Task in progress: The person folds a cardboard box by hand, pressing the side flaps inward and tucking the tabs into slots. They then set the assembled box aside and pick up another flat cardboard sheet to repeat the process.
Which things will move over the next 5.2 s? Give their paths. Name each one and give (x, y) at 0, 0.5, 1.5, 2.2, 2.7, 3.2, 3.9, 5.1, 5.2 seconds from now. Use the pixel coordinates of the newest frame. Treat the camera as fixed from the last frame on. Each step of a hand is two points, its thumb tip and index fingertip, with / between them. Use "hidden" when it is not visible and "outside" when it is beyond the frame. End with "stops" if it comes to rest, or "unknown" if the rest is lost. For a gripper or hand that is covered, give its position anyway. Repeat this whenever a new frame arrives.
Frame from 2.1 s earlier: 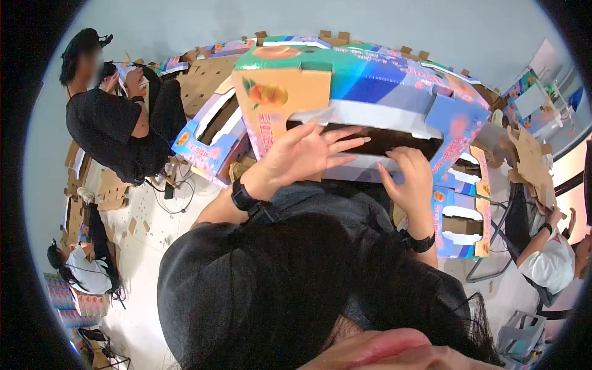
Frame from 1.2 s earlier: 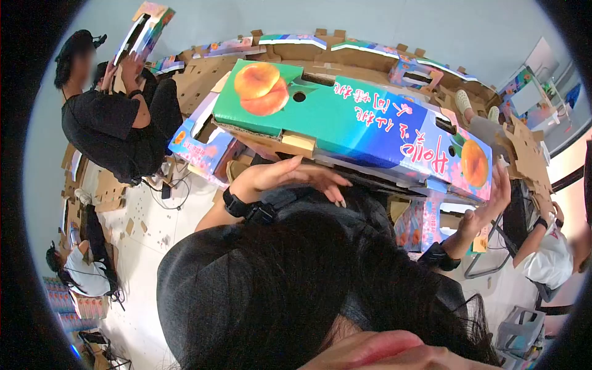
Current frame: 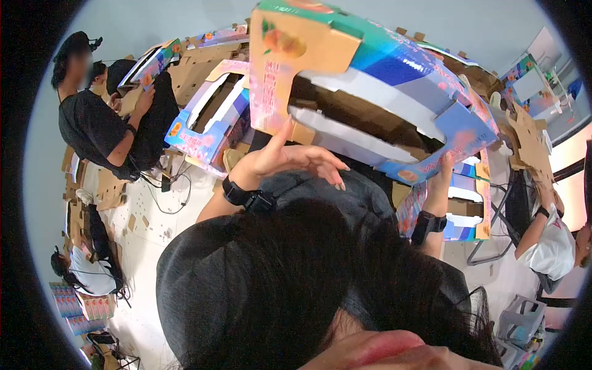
colorful peach cardboard box: (365, 97) (383, 89) (336, 80) (385, 90) (374, 99) (437, 120) (474, 132) (454, 139) (456, 138)
left hand: (284, 114)/(343, 170) (309, 115)/(342, 145) (290, 124)/(299, 108) (305, 156)/(289, 92) (311, 144)/(295, 93) (269, 108)/(283, 99) (287, 113)/(289, 96) (297, 151)/(288, 106) (294, 151)/(284, 106)
right hand: (444, 152)/(444, 140) (454, 151)/(446, 140) (370, 181)/(363, 159) (353, 181)/(361, 158) (351, 174)/(379, 161) (430, 143)/(443, 154) (464, 122)/(473, 136) (434, 154)/(452, 138) (433, 156)/(453, 138)

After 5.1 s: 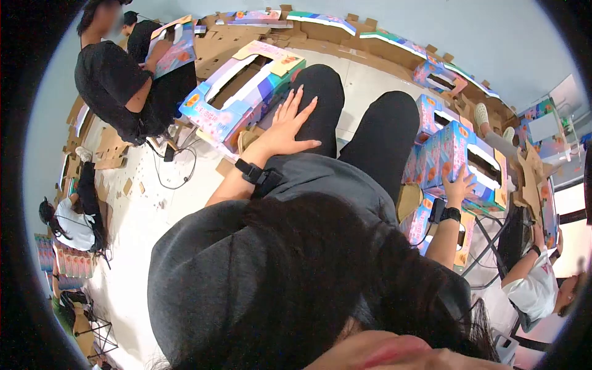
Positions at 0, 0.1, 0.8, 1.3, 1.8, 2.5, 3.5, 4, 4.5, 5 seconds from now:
colorful peach cardboard box: (467, 165) (469, 165) (485, 192) stops
colorful peach cardboard box: (173, 46) (173, 46) (173, 46) (241, 61) (239, 61) (314, 49) (376, 118) (386, 97) (368, 103) (340, 103)
left hand: (316, 146)/(317, 99) (313, 145)/(313, 98) (190, 206)/(206, 178) (241, 69)/(217, 60) (241, 63)/(225, 71) (274, 45)/(259, 41) (343, 134)/(334, 111) (344, 114)/(329, 100) (333, 139)/(327, 132) (328, 88)/(330, 44)
right hand: (443, 175)/(464, 163) (442, 177)/(464, 164) (441, 181)/(439, 185) (418, 179)/(419, 181) (410, 181)/(412, 182) (426, 158)/(432, 155) (398, 157)/(411, 133) (401, 144)/(413, 129) (458, 115)/(484, 102) (444, 137)/(482, 127)

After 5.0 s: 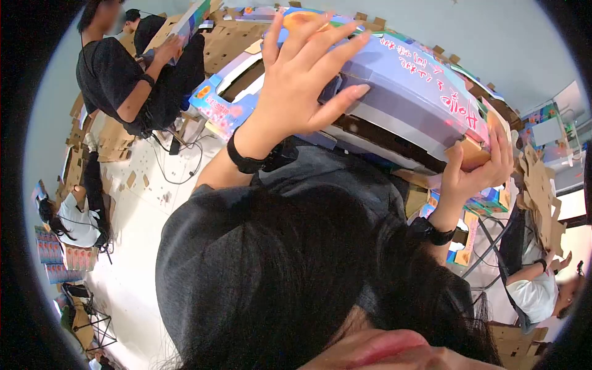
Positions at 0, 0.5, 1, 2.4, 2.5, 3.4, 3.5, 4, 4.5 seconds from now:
colorful peach cardboard box: (388, 102) (384, 106) (392, 99) (396, 99) (396, 98) (395, 111) (395, 109) (398, 109) (399, 114)
left hand: (359, 85)/(364, 43) (354, 60)/(362, 49) (367, 161)/(386, 144) (353, 80)/(407, 141) (341, 89)/(400, 159) (314, 125)/(395, 129) (315, 123)/(392, 122) (322, 129)/(385, 112) (321, 136)/(384, 117)
right hand: (461, 138)/(496, 131) (461, 142)/(495, 135) (467, 108)/(495, 103) (464, 132)/(498, 125) (463, 143)/(499, 134) (452, 176)/(494, 162) (454, 176)/(495, 162) (455, 174)/(496, 163) (455, 183)/(495, 167)

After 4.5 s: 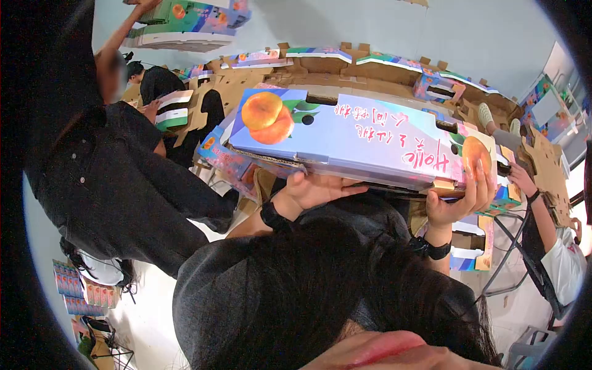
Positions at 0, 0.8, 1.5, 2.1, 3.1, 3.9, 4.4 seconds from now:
colorful peach cardboard box: (361, 143) (358, 138) (362, 136) (387, 124) (377, 126) (328, 108) (344, 104)
left hand: (296, 176)/(356, 147) (294, 170)/(357, 146) (312, 159)/(373, 179) (336, 197)/(355, 202) (326, 183)/(327, 157) (287, 183)/(277, 146) (310, 182)/(276, 121)
right hand: (429, 194)/(470, 167) (425, 192)/(469, 164) (435, 169)/(488, 141) (461, 165)/(497, 139) (460, 181)/(501, 160) (388, 169)/(430, 136) (372, 201)/(388, 138)

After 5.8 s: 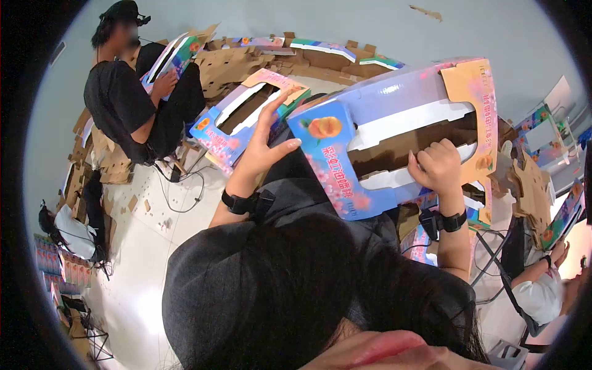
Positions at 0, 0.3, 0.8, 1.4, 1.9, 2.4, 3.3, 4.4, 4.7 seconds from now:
colorful peach cardboard box: (398, 139) (390, 130) (377, 131) (381, 132) (383, 135) (385, 135) (476, 181) (471, 186) (471, 186)
left hand: (299, 143)/(285, 96) (285, 145)/(284, 100) (289, 150)/(284, 99) (287, 131)/(285, 108) (290, 139)/(290, 108) (253, 115)/(262, 86) (265, 94)/(242, 83) (278, 114)/(273, 98) (293, 133)/(300, 128)
right hand: (414, 152)/(428, 166) (404, 157)/(422, 170) (367, 171)/(380, 165) (335, 192)/(353, 170) (333, 186)/(355, 172) (353, 175)/(377, 176) (461, 174)/(468, 177) (445, 184)/(458, 169) (441, 185)/(458, 172)

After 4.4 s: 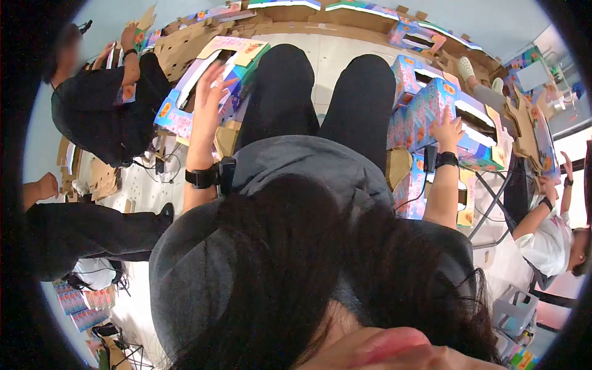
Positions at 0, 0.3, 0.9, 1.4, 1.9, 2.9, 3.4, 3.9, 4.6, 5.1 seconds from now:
colorful peach cardboard box: (208, 83) (208, 83) (208, 83) (208, 83) (208, 83) (209, 81) (202, 72) (254, 14) (329, 39) (334, 43)
left hand: (221, 79)/(215, 65) (240, 96)/(247, 88) (265, 135)/(259, 142) (261, 133)/(256, 141) (264, 137)/(262, 141) (218, 119)/(201, 86) (217, 104)/(193, 87) (295, 80)/(230, 40) (261, 100)/(204, 44) (269, 113)/(268, 84)
right hand: (435, 123)/(447, 107) (430, 125)/(447, 109) (339, 115)/(339, 85) (404, 100)/(350, 99) (332, 89)/(289, 114) (341, 101)/(347, 109) (348, 99)/(357, 111) (293, 87)/(340, 50) (390, 90)/(415, 50) (387, 108)/(393, 75)

